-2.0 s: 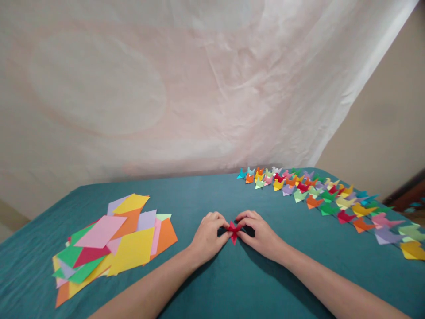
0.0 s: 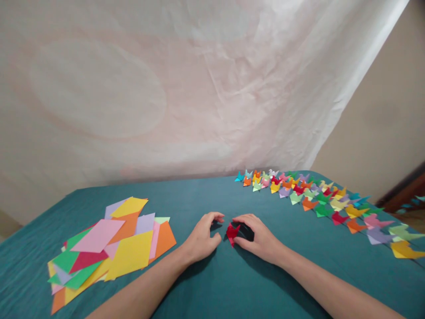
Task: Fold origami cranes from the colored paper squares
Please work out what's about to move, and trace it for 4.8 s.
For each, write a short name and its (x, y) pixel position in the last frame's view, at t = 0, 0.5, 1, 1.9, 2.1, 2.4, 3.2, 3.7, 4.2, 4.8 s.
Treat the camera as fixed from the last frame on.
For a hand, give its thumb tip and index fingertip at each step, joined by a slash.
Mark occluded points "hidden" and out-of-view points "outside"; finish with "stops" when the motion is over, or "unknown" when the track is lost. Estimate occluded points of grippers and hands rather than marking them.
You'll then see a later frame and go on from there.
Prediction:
red origami crane: (232, 233) (231, 234) (264, 195) (265, 190) (265, 189) (264, 188) (265, 189) (259, 196) (224, 231) (223, 225)
left hand: (215, 236)/(225, 219) (213, 229)/(223, 223) (213, 228)/(223, 223) (214, 229)/(223, 225) (214, 228)/(223, 225) (215, 229)/(223, 225) (215, 230)/(224, 225) (218, 229)/(225, 226) (230, 241)/(228, 234) (226, 230)/(225, 234)
right hand: (238, 239)/(233, 222) (239, 232)/(238, 235) (269, 194)/(268, 197) (271, 191)/(271, 195) (271, 191)/(272, 194) (263, 195)/(266, 198) (267, 191)/(271, 185) (260, 197)/(260, 200) (231, 231)/(229, 236) (231, 234)/(230, 235)

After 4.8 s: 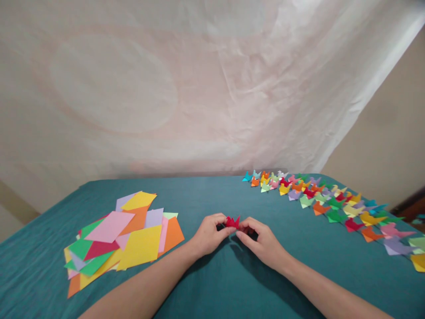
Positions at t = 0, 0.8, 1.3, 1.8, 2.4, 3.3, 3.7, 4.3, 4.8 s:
red origami crane: (232, 223) (233, 225) (234, 222) (238, 225) (238, 222) (239, 231) stops
right hand: (240, 233)/(239, 234) (241, 230)/(239, 233) (242, 228)/(241, 233) (241, 230)/(244, 239) (242, 230)/(242, 228) (238, 236)/(236, 231) (238, 240)/(233, 226) (244, 241)/(238, 220) (244, 234)/(242, 231)

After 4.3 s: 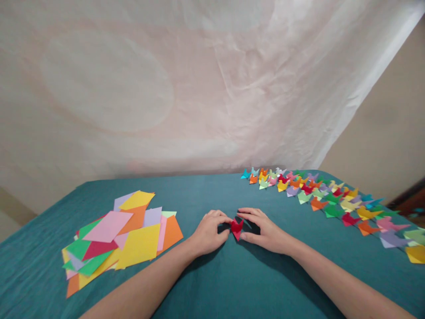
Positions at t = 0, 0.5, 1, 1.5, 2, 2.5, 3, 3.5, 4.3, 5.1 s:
left hand: (227, 231)/(235, 226) (230, 232)/(235, 226) (233, 233)/(235, 226) (237, 232)/(237, 225) (238, 230)/(238, 229) (238, 232)/(238, 228) (238, 237)/(238, 224) (239, 240)/(235, 214) (238, 241)/(235, 217) (224, 214)/(226, 207)
right hand: (242, 238)/(236, 217) (242, 231)/(241, 228) (239, 238)/(237, 228) (241, 231)/(238, 228) (241, 230)/(239, 228) (238, 237)/(233, 223) (237, 240)/(234, 220) (239, 239)/(236, 218) (238, 238)/(234, 226) (243, 225)/(242, 227)

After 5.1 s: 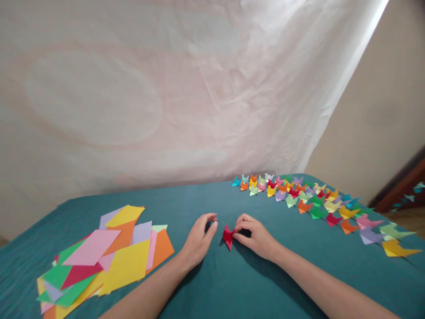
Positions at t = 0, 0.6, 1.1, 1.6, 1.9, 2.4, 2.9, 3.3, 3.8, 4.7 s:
red origami crane: (228, 237) (263, 195) stops
left hand: (215, 224)/(218, 217) (213, 230)/(217, 220) (214, 231)/(219, 221) (214, 231)/(219, 223) (214, 231)/(219, 223) (213, 232)/(219, 224) (210, 233)/(218, 226) (206, 259)/(213, 244) (156, 277)/(167, 257) (163, 264)/(167, 259)
right hand: (235, 235)/(234, 236) (269, 195)/(268, 198) (267, 194)/(266, 197) (268, 195)/(267, 198) (268, 195)/(268, 196) (246, 213)/(249, 214) (219, 265)/(213, 259) stops

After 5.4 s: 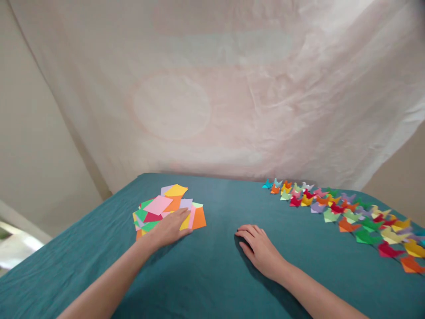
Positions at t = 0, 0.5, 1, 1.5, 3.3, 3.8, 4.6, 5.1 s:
green paper square: (146, 204) (146, 204) (146, 204) (146, 204) (148, 203) (148, 205) (150, 201) (144, 190)
left hand: (191, 230)/(192, 214) (189, 215)/(185, 208) (189, 206)/(185, 207) (185, 209)/(187, 205) (146, 206)/(142, 206) (146, 206)/(143, 206) (148, 195)/(145, 197) (135, 182)/(136, 180)

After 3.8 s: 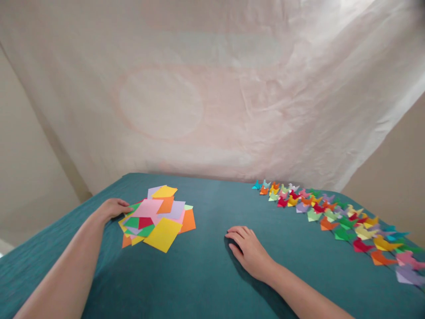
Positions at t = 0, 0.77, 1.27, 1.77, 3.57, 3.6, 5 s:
green paper square: (134, 207) (136, 204) (128, 192) (190, 209) (227, 246) (227, 246) (249, 241)
green paper square: (131, 222) (131, 222) (131, 222) (131, 222) hidden hidden (127, 215)
left hand: (132, 208)/(128, 209) (134, 197)/(131, 199) (119, 184)/(120, 181) (185, 199)/(185, 196) unknown
right hand: (233, 245)/(225, 239) (233, 246)/(225, 240) (233, 247)/(225, 240) (235, 241)/(229, 233) (238, 234)/(236, 225) (238, 234)/(236, 225) (255, 228)/(252, 222)

